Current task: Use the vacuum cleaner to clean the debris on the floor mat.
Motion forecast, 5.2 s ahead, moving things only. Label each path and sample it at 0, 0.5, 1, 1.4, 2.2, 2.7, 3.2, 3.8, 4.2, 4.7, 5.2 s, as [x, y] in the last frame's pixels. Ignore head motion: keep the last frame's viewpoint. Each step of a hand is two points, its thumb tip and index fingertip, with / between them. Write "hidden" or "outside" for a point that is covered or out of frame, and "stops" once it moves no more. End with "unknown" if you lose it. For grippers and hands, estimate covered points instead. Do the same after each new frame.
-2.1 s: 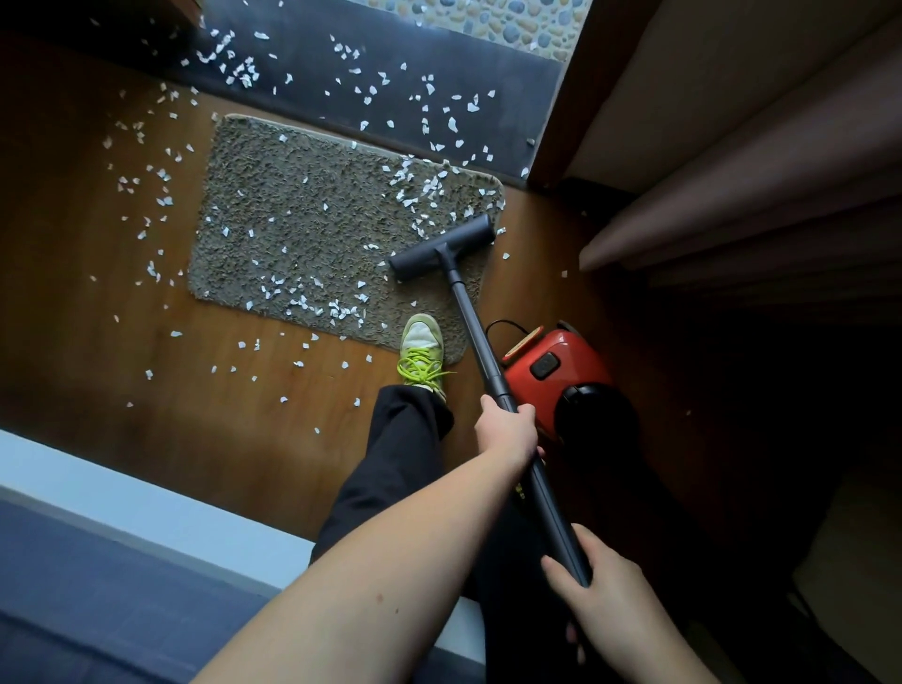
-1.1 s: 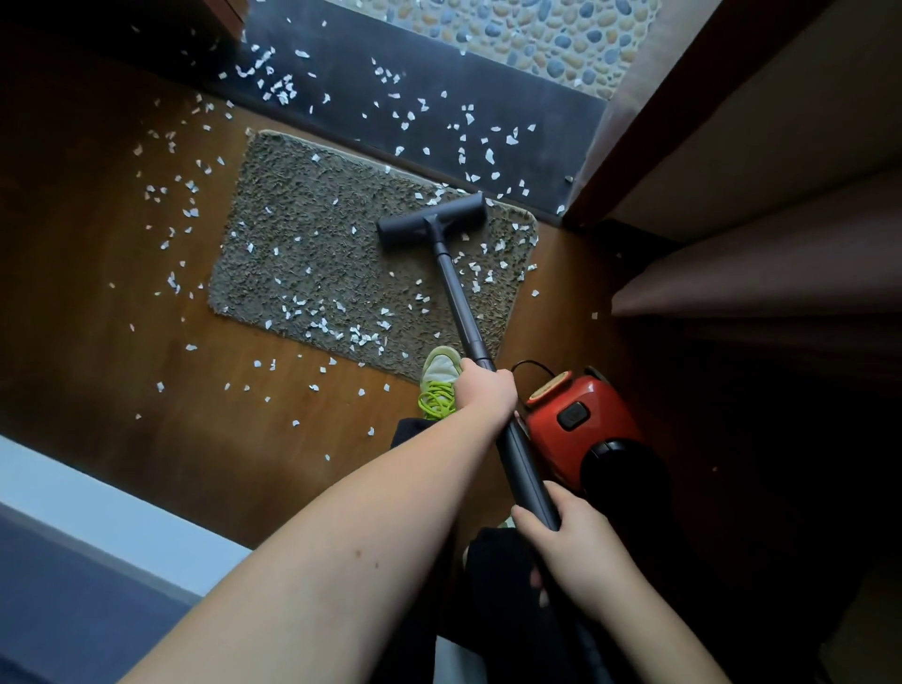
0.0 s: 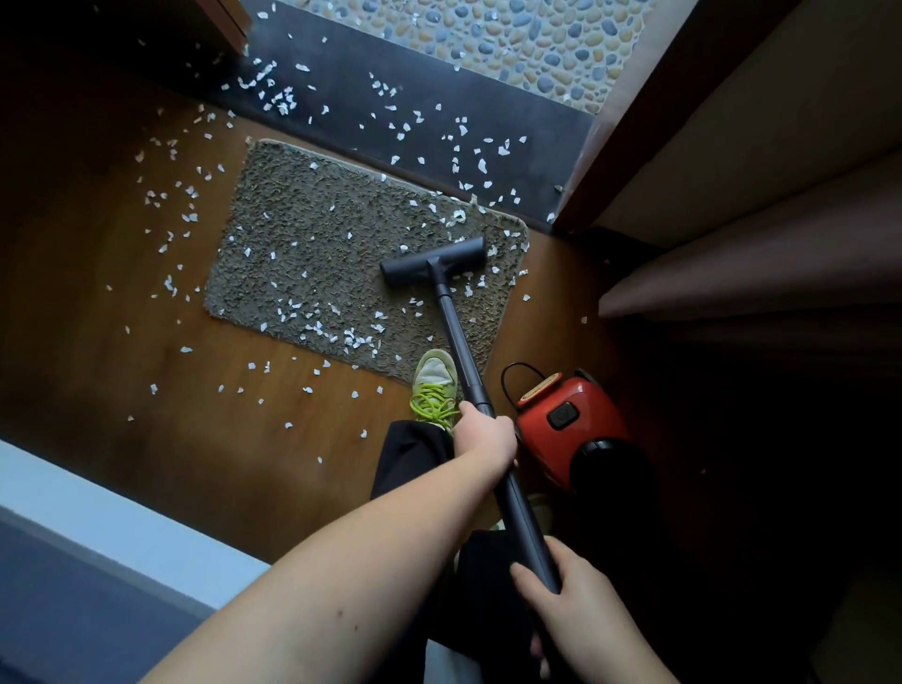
black vacuum wand with floor nozzle: [474, 386] [480, 391] [471, 309] [471, 319] [477, 360] [437, 292] [449, 316] [486, 373] [508, 395] [509, 426] [502, 444]
left hand: [493, 422]/[468, 406] [500, 426]/[479, 417] [490, 339]/[475, 334] [489, 354]/[472, 346] [499, 393]/[481, 383] [464, 319]/[446, 321] [475, 343]/[458, 342] [508, 402]/[488, 394] [527, 429]/[512, 420] [531, 446]/[510, 442] [518, 460]/[502, 455]
right hand: [510, 564]/[512, 546] [516, 580]/[518, 550] [485, 448]/[492, 459] [483, 463]/[495, 470] [505, 526]/[505, 520] [446, 419]/[453, 428] [466, 455]/[473, 461] [514, 546]/[516, 542] [539, 572]/[541, 568] [539, 609]/[544, 599] [521, 628]/[533, 624]

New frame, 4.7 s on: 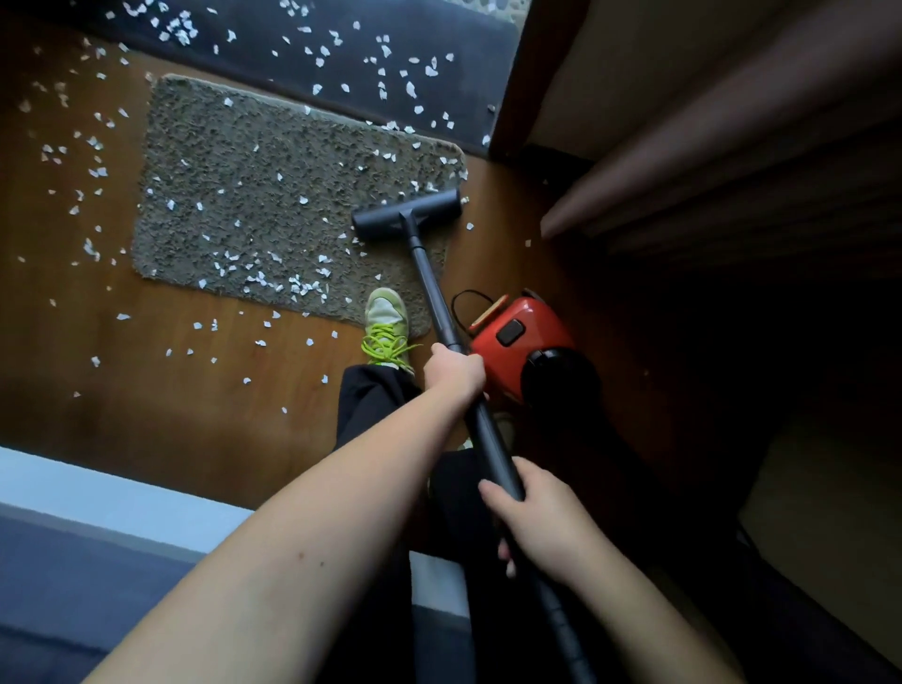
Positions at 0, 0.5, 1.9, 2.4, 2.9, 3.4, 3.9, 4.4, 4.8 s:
black vacuum wand with floor nozzle: [450, 336] [444, 353] [352, 422] [334, 420] [298, 394] [227, 359] [251, 364] [328, 379] [290, 392]
left hand: [476, 357]/[458, 359] [464, 371]/[451, 370] [393, 436]/[385, 441] [370, 422]/[362, 428] [337, 397]/[329, 398] [276, 360]/[270, 363] [301, 368]/[294, 370] [366, 387]/[350, 385] [330, 398]/[321, 398]
right hand: [480, 481]/[486, 476] [467, 501]/[479, 499] [396, 574]/[423, 525] [396, 556]/[418, 514] [351, 520]/[382, 484] [274, 465]/[303, 452] [304, 477]/[331, 462] [383, 512]/[398, 488] [345, 510]/[368, 472]

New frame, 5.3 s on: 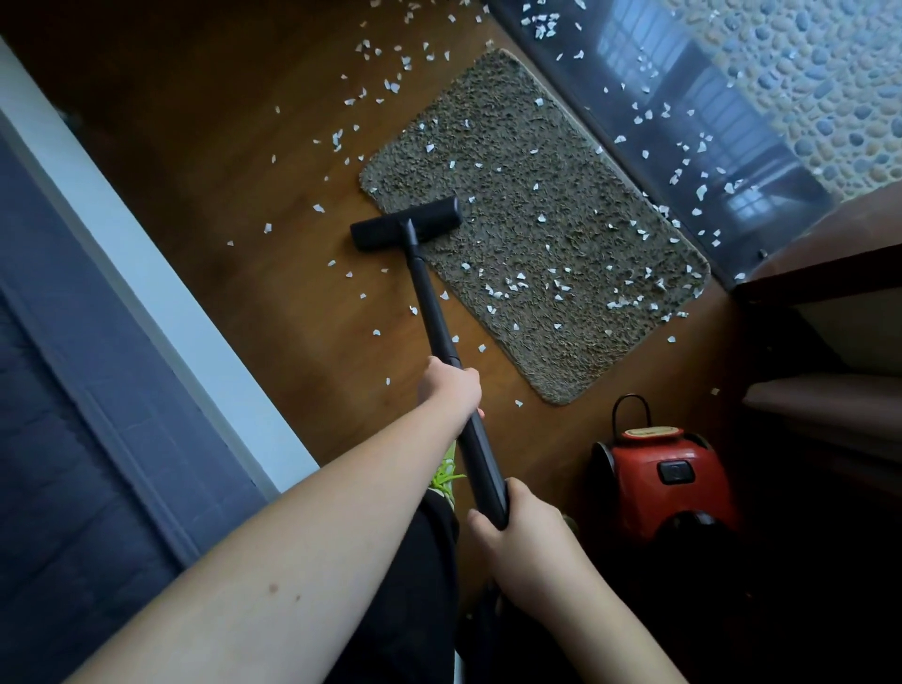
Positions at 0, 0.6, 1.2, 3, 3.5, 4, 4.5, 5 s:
black vacuum wand with floor nozzle: [443, 347] [465, 386] [471, 310] [510, 249] hidden hidden hidden hidden
left hand: [464, 371]/[447, 365] [485, 411]/[460, 399] [493, 340]/[476, 340] [547, 280]/[519, 296] unknown
right hand: [470, 496]/[492, 487] [504, 559]/[518, 532] [483, 457]/[508, 469] [544, 369]/[572, 364] unknown

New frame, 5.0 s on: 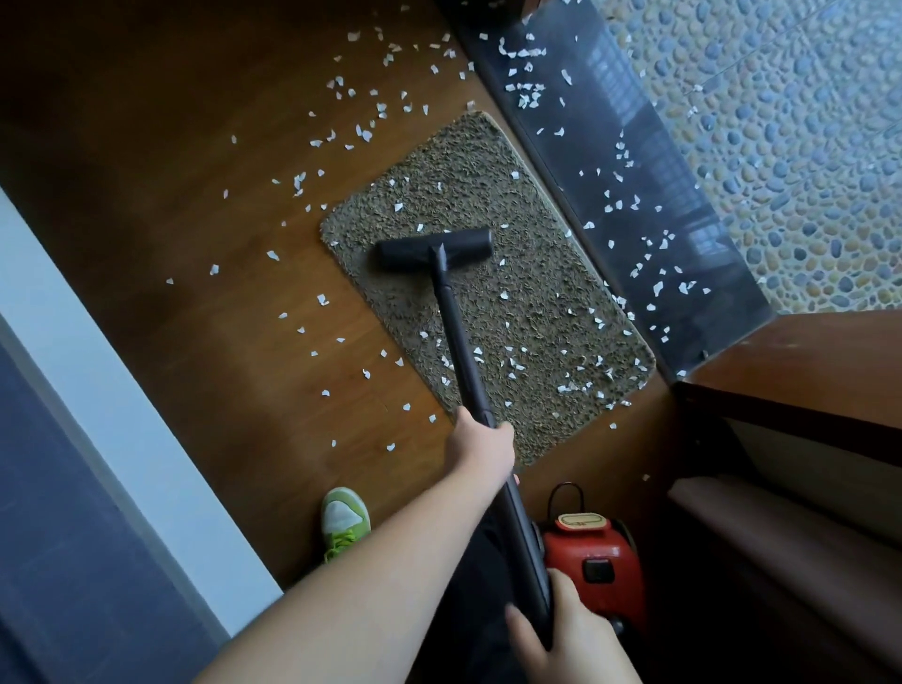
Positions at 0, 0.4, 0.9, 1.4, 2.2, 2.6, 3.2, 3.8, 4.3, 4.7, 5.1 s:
black vacuum wand with floor nozzle: hidden [464, 347] [476, 401] [436, 299] [466, 375] [444, 325] [452, 354] [462, 330] [472, 363] [441, 350] [456, 347]

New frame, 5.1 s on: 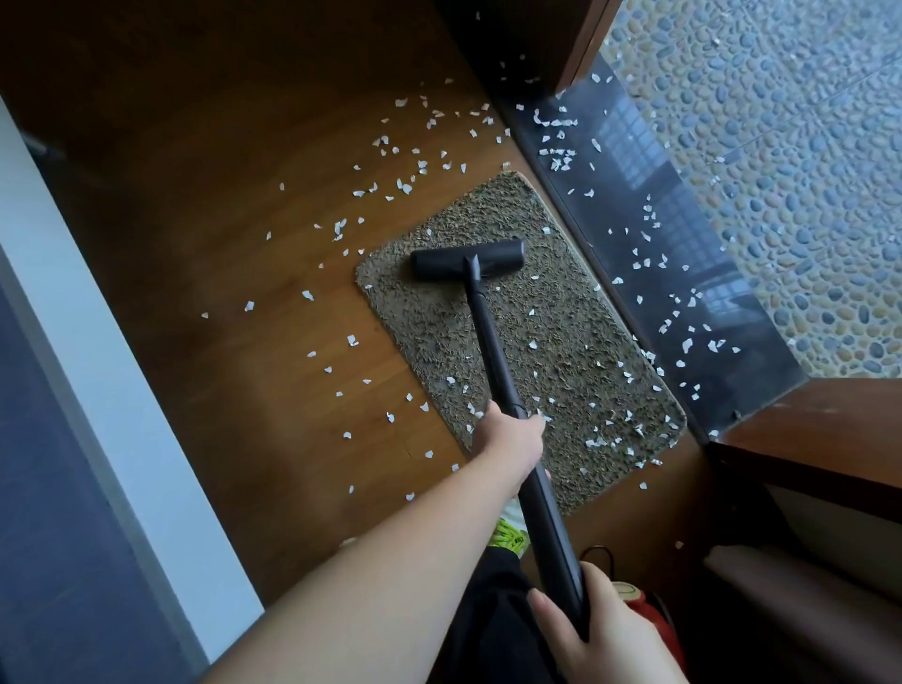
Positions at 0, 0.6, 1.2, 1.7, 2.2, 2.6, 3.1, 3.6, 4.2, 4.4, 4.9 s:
black vacuum wand with floor nozzle: [505, 395] [496, 346] [485, 369] [514, 418] [395, 429] [397, 465] [393, 449] [411, 460] [386, 438] [363, 406] [408, 439]
left hand: [537, 417]/[500, 403] [519, 370]/[476, 354] [516, 390]/[480, 381] [544, 447]/[513, 431] [428, 446]/[410, 443] [446, 477]/[416, 464] [433, 462]/[409, 451] [461, 475]/[431, 466] [428, 455]/[410, 452] [399, 421]/[385, 421] [449, 465]/[430, 463]
right hand: [534, 559]/[562, 547] [515, 502]/[539, 493] [513, 523]/[536, 499] [522, 632]/[551, 601] [410, 619]/[446, 592] [409, 682]/[446, 634] [394, 659]/[432, 626] [427, 666]/[474, 612] [410, 626]/[455, 571] [384, 575]/[415, 573] unknown

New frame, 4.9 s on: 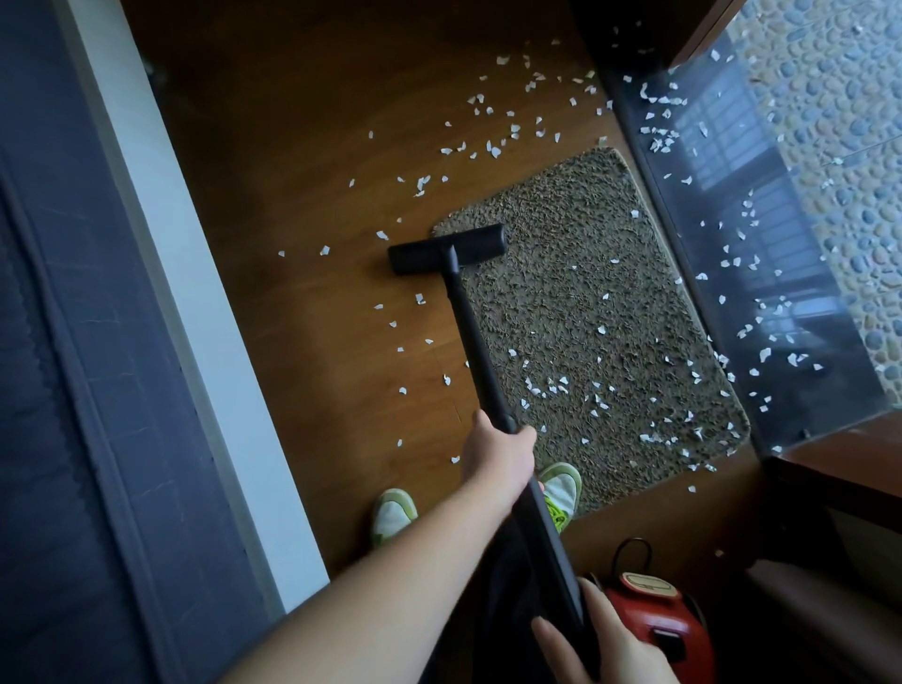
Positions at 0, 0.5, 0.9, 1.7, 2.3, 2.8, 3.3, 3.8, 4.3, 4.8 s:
black vacuum wand with floor nozzle: [490, 398] [489, 398] [482, 389] [498, 530] [587, 596] [625, 668] [604, 657] [588, 671] outside outside
left hand: [532, 429]/[508, 424] [528, 427]/[496, 417] [512, 411]/[483, 402] [521, 550]/[488, 520] [611, 628]/[560, 581] outside/[588, 655] outside/[571, 650] outside/[553, 645] outside outside

